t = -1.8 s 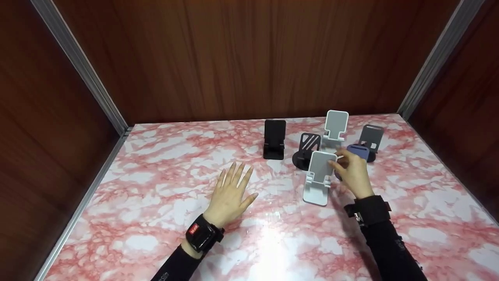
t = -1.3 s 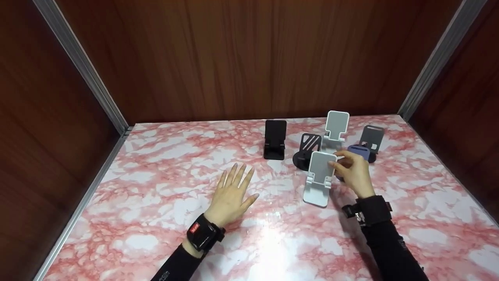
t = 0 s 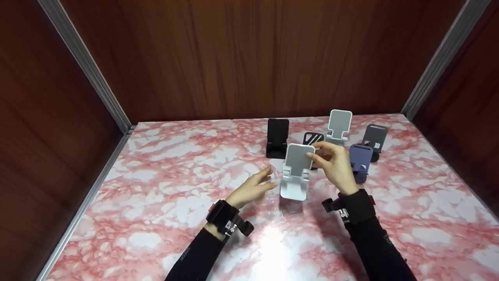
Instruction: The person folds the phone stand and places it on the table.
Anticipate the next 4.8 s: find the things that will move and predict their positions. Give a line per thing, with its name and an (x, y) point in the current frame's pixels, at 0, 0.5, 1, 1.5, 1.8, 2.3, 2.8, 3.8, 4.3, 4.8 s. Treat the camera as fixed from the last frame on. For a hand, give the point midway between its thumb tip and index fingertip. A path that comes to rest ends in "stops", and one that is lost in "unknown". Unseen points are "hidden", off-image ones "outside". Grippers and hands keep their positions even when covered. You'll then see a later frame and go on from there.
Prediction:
white folding phone stand: (296, 172) (287, 171) (288, 172) (289, 170) (290, 169) (290, 170) (291, 172) (287, 174) (286, 175) (280, 168)
left hand: (277, 171) (282, 180) (284, 185) (285, 183) (286, 183) (285, 183) (286, 183) (282, 173) (284, 171) (279, 168)
right hand: (312, 150) (303, 149) (299, 151) (292, 157) (293, 156) (294, 156) (295, 156) (290, 162) stops

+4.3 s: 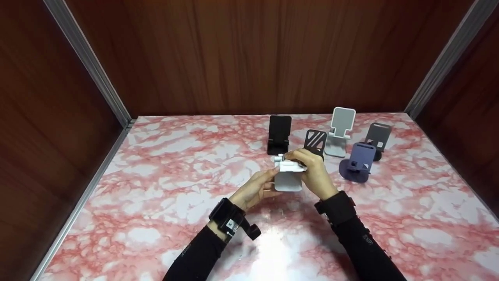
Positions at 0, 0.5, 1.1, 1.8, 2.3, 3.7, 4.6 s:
white folding phone stand: (288, 173) (282, 166) (278, 161) (278, 161) (277, 161) (247, 154) (208, 157)
left hand: (286, 168) (280, 165) (277, 162) (276, 164) (276, 166) (244, 159) (206, 161)

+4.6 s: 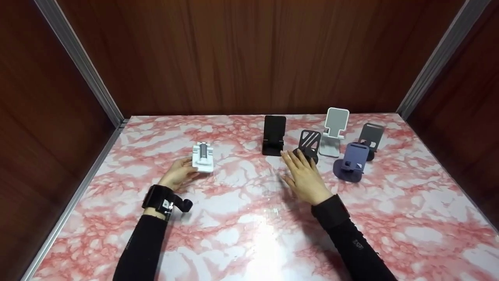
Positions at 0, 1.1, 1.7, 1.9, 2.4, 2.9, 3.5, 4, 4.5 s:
white folding phone stand: (203, 157) (193, 161) stops
black slotted phone stand with round base: (309, 145) (309, 145) (309, 145) (309, 145) (309, 145) (309, 145) (306, 149) (306, 151) (298, 152)
left hand: (201, 161) (188, 161) (202, 152) (216, 153) (246, 156) (257, 161) (260, 165) stops
right hand: (286, 161) (292, 160) (293, 159) (294, 159) (303, 154) (317, 143) (321, 139) (316, 144) (310, 145)

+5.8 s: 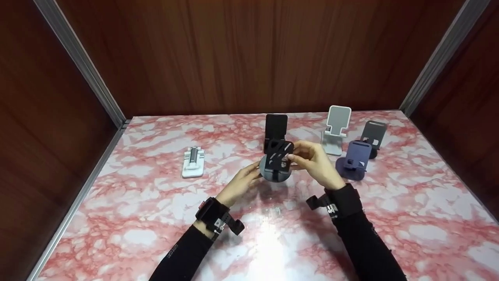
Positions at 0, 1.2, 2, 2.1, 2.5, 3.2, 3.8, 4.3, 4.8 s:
right hand: (291, 152) (288, 157) (286, 162) (285, 163) (286, 164) (285, 164) (282, 156) stops

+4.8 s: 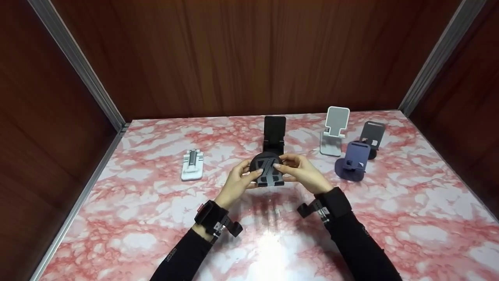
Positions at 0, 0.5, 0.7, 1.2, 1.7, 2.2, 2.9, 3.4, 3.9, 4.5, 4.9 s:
black slotted phone stand with round base: (267, 169) (268, 171) (268, 172) (268, 173) (267, 174) (266, 174) (252, 168) (237, 161) (230, 161) (227, 162) (227, 164)
left hand: (264, 164) (265, 165) (266, 166) (267, 167) (267, 168) (266, 167) (253, 159) (237, 156) (229, 154) (223, 156) (222, 159)

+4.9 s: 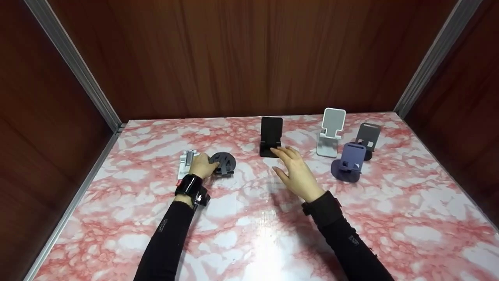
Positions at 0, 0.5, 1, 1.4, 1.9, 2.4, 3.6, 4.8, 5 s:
purple phone stand with round base: (349, 162) (349, 162) (349, 162) (349, 162) (349, 162) (349, 162) (349, 162) (343, 163) (334, 162)
left hand: (219, 160) (218, 160) (221, 157) (240, 151) (256, 157) (265, 164) (266, 167) stops
right hand: (276, 156) (276, 158) (276, 159) (276, 161) (276, 162) (288, 157) (351, 145) (354, 151) (345, 149)

